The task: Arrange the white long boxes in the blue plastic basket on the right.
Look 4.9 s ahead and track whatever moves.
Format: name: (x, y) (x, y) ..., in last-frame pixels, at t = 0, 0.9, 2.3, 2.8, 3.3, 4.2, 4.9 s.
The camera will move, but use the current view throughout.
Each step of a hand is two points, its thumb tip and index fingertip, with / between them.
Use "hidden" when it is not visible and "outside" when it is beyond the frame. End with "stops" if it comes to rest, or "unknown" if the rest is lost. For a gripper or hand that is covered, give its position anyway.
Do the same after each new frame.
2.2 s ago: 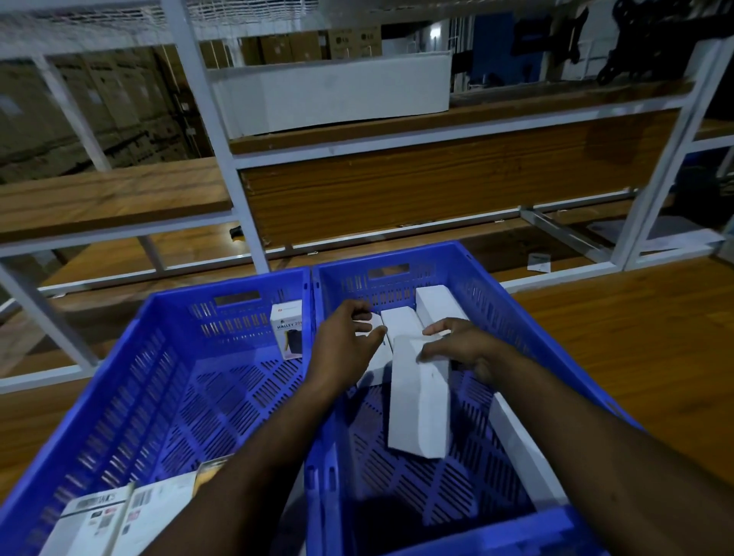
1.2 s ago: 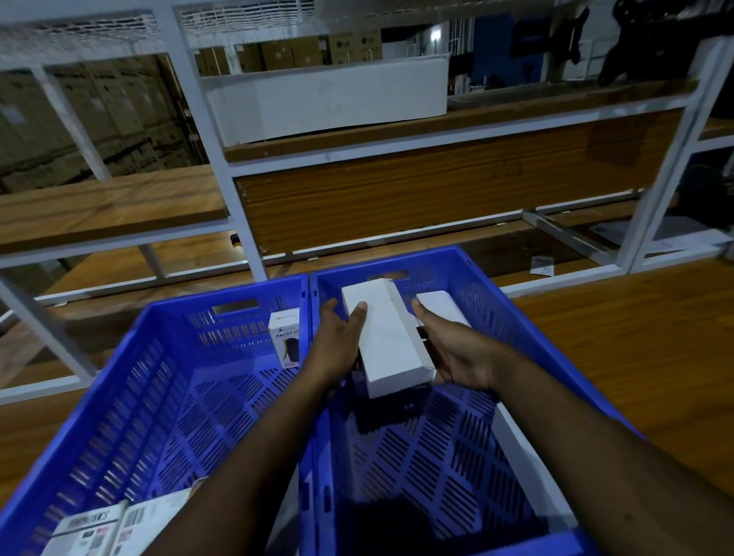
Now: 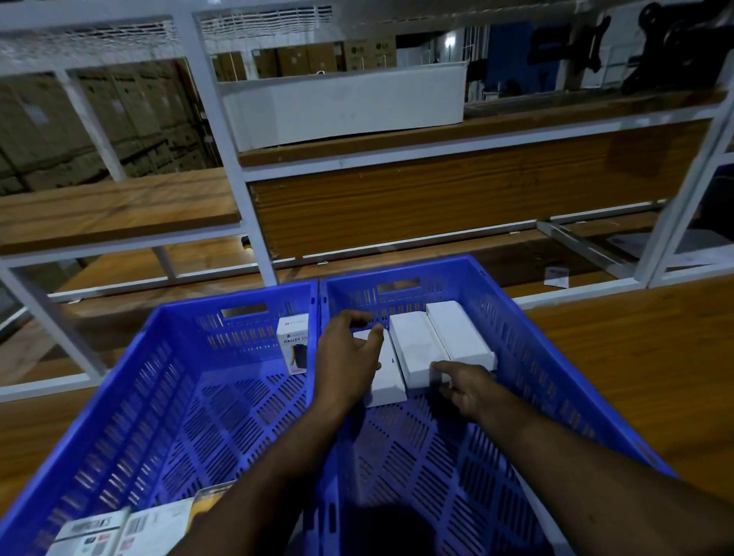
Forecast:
long plain white box: (541, 514) (541, 514) (433, 420) (419, 374) (393, 339) (378, 361) (368, 348)
left hand: (376, 324)/(368, 318) (394, 335)/(391, 334) (422, 369)/(396, 328) (394, 332)/(408, 347) (367, 316)/(344, 308) (330, 332)/(314, 311) (334, 332)/(323, 314)
right hand: (425, 366)/(434, 371) (438, 375)/(440, 378) (432, 372)/(442, 355) (446, 312)/(423, 328) (404, 363)/(405, 355) (371, 376)/(376, 383) (380, 373)/(399, 380)

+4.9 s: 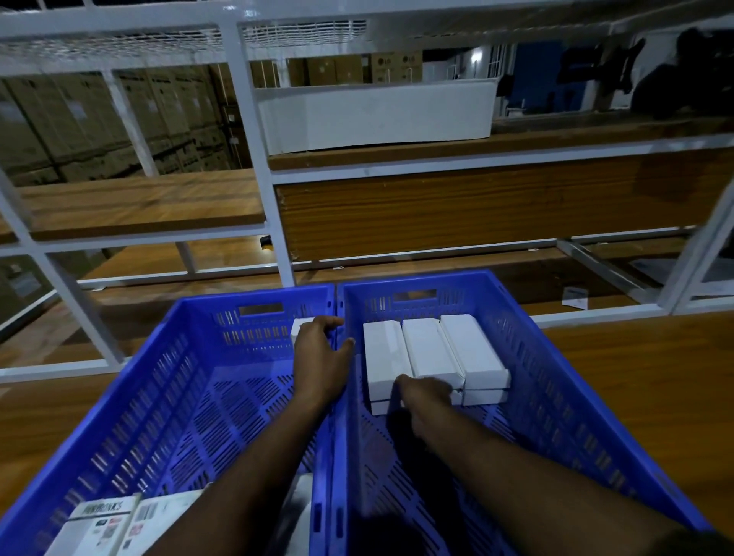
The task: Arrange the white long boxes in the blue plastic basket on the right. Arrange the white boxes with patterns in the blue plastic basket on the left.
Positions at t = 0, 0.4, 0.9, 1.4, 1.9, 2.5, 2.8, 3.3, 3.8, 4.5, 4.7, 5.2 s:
white printed Halley power bank box: (214, 492) (214, 492) (214, 492) (214, 492) (214, 492) (230, 546) (241, 541) (252, 443) (240, 369) (238, 342) (236, 346) (232, 354)
left hand: (349, 336)/(339, 318) (366, 345)/(348, 323) (366, 342)/(349, 325) (329, 361)/(337, 368) (206, 387)/(210, 382) (189, 411)/(189, 414) (205, 406)/(205, 412) (222, 385)/(235, 415) (219, 356)/(232, 364) (219, 331)/(229, 339) (216, 332)/(227, 337) (208, 344)/(225, 345)
right hand: (391, 381)/(409, 390) (388, 380)/(403, 348) (392, 380)/(403, 347) (342, 350)/(347, 327) (253, 397)/(257, 393) (169, 532)/(235, 504) (184, 516)/(228, 496) (230, 388)/(240, 386) (249, 334)/(246, 343) (228, 361)/(239, 357) (230, 345)/(234, 360) (234, 348)/(236, 356)

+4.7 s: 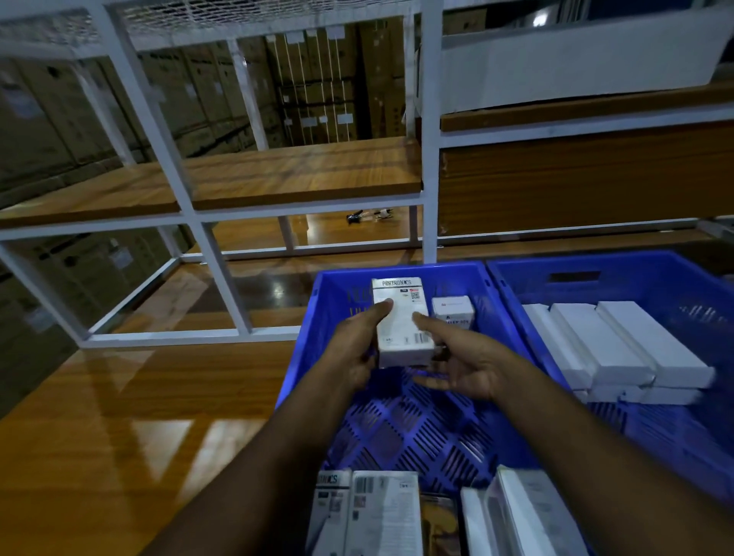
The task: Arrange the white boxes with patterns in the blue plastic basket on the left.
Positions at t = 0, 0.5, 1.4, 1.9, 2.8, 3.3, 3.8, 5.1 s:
white printed Halley power bank box: (403, 322) (398, 332) (401, 333) (400, 343) (407, 313) (410, 326) (410, 329) (378, 321)
white printed Halley power bank box: (384, 515) (384, 515) (384, 515) (384, 515) (384, 515) (384, 515) (384, 515) (399, 465)
left hand: (391, 307)/(396, 312) (379, 319)/(388, 321) (368, 298)/(396, 317) (384, 292)/(405, 322) (365, 306)/(359, 319) (362, 306)/(359, 319) (362, 306)/(369, 318) (375, 307)/(378, 320)
right hand: (411, 320)/(407, 337) (412, 324)/(411, 333) (403, 322)/(413, 313) (400, 340)/(418, 304) (415, 322)/(410, 283) (427, 320)/(423, 298) (409, 325)/(414, 294) (376, 430)/(392, 423)

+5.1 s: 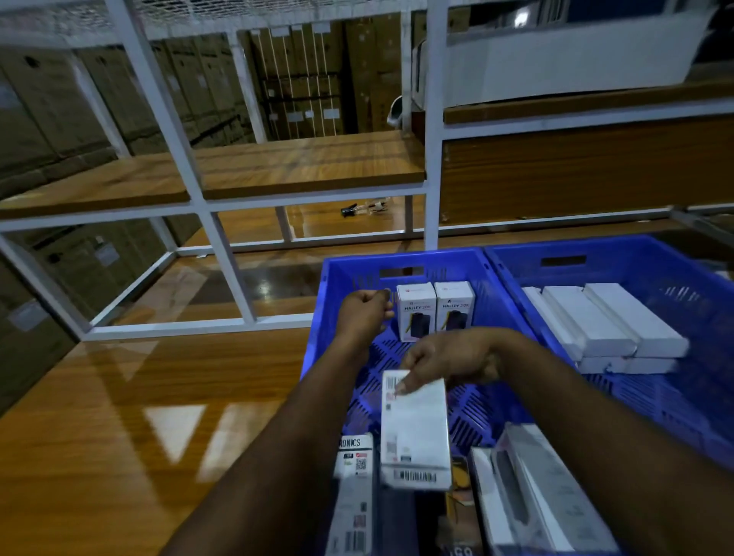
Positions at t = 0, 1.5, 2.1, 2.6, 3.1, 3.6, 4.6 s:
white printed Halley power bank box: (415, 429) (397, 307) (392, 300) (404, 304) (397, 312) (379, 291) (377, 312)
left hand: (385, 289)/(389, 301) (390, 287)/(386, 292) (365, 274)/(392, 288) (381, 276)/(407, 286) (378, 280)/(405, 293) (317, 271)/(314, 272) (325, 271)/(319, 271)
right hand: (396, 395)/(407, 392) (414, 315)/(409, 318) (400, 308)/(403, 291) (416, 298)/(430, 273) (409, 304)/(418, 273) (392, 297)/(395, 260) (398, 312)/(384, 288)

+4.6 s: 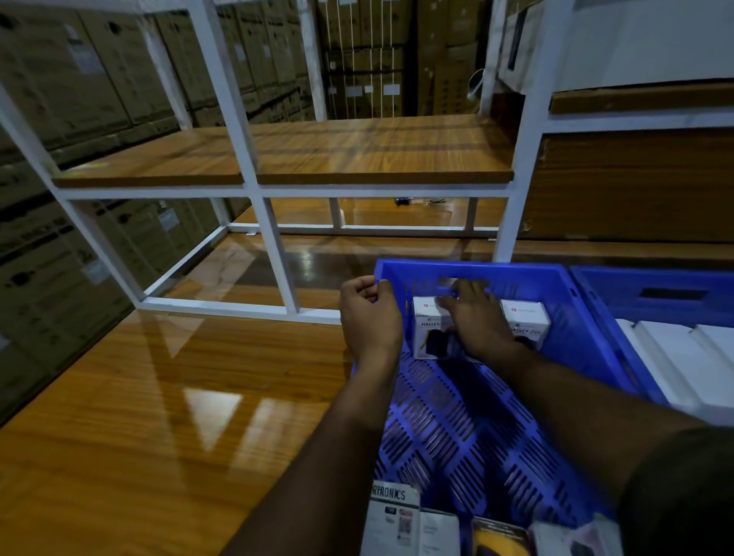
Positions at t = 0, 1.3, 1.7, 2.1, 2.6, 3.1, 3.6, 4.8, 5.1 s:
white printed Halley power bank box: (432, 328) (450, 344) stops
white printed Halley power bank box: (585, 539) (585, 539) (585, 539) outside (523, 385) (513, 345) (511, 324) (477, 334) (479, 337)
left hand: (381, 280)/(374, 279) (506, 358)/(491, 358) (534, 386)/(512, 371) (544, 395)/(524, 379) (530, 351)/(530, 371) (514, 341)/(511, 344) (474, 308)/(477, 309) (467, 298)/(482, 308) (472, 295)/(490, 310)
right hand: (454, 328)/(441, 298) (514, 456)/(551, 462) (546, 532)/(590, 539) (565, 551)/(551, 500) (546, 358)/(546, 337) (559, 333)/(541, 332) (532, 362)/(526, 353) (494, 391)/(486, 357) (487, 396)/(498, 337)

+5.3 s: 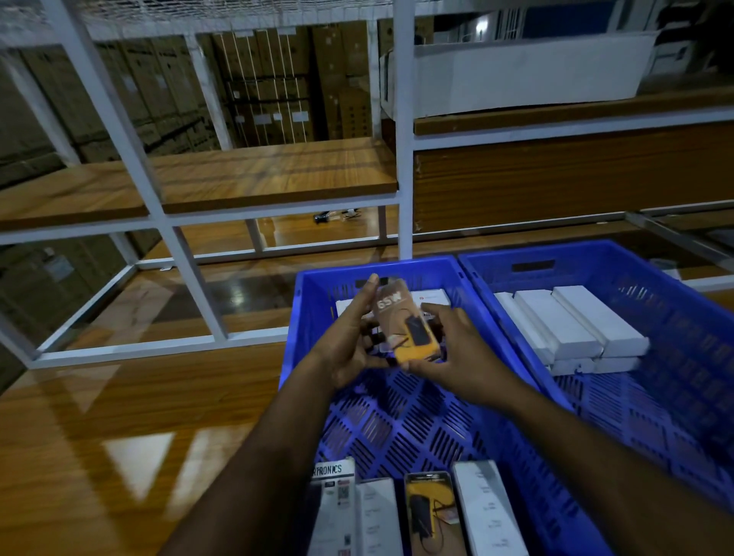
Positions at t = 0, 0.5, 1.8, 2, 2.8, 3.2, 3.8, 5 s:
white printed Halley power bank box: (404, 322) (423, 361) (430, 330) (431, 330) (427, 352) stops
white printed Halley power bank box: (333, 508) (333, 508) (333, 508) (333, 508) (333, 508) (324, 528) (332, 500) (382, 339)
left hand: (386, 287)/(401, 305) (433, 343)/(408, 348) (383, 304)/(373, 317) (383, 304)/(372, 318) (348, 311)/(342, 318) (300, 398)/(301, 368) (291, 396)/(300, 375) (363, 324)/(380, 330)
right hand: (404, 362)/(422, 301) (428, 370)/(434, 320) (439, 331)/(434, 318) (437, 337)/(434, 329) (350, 415)/(380, 429) (311, 493)/(356, 477) (332, 455)/(337, 428) (408, 304)/(397, 307)

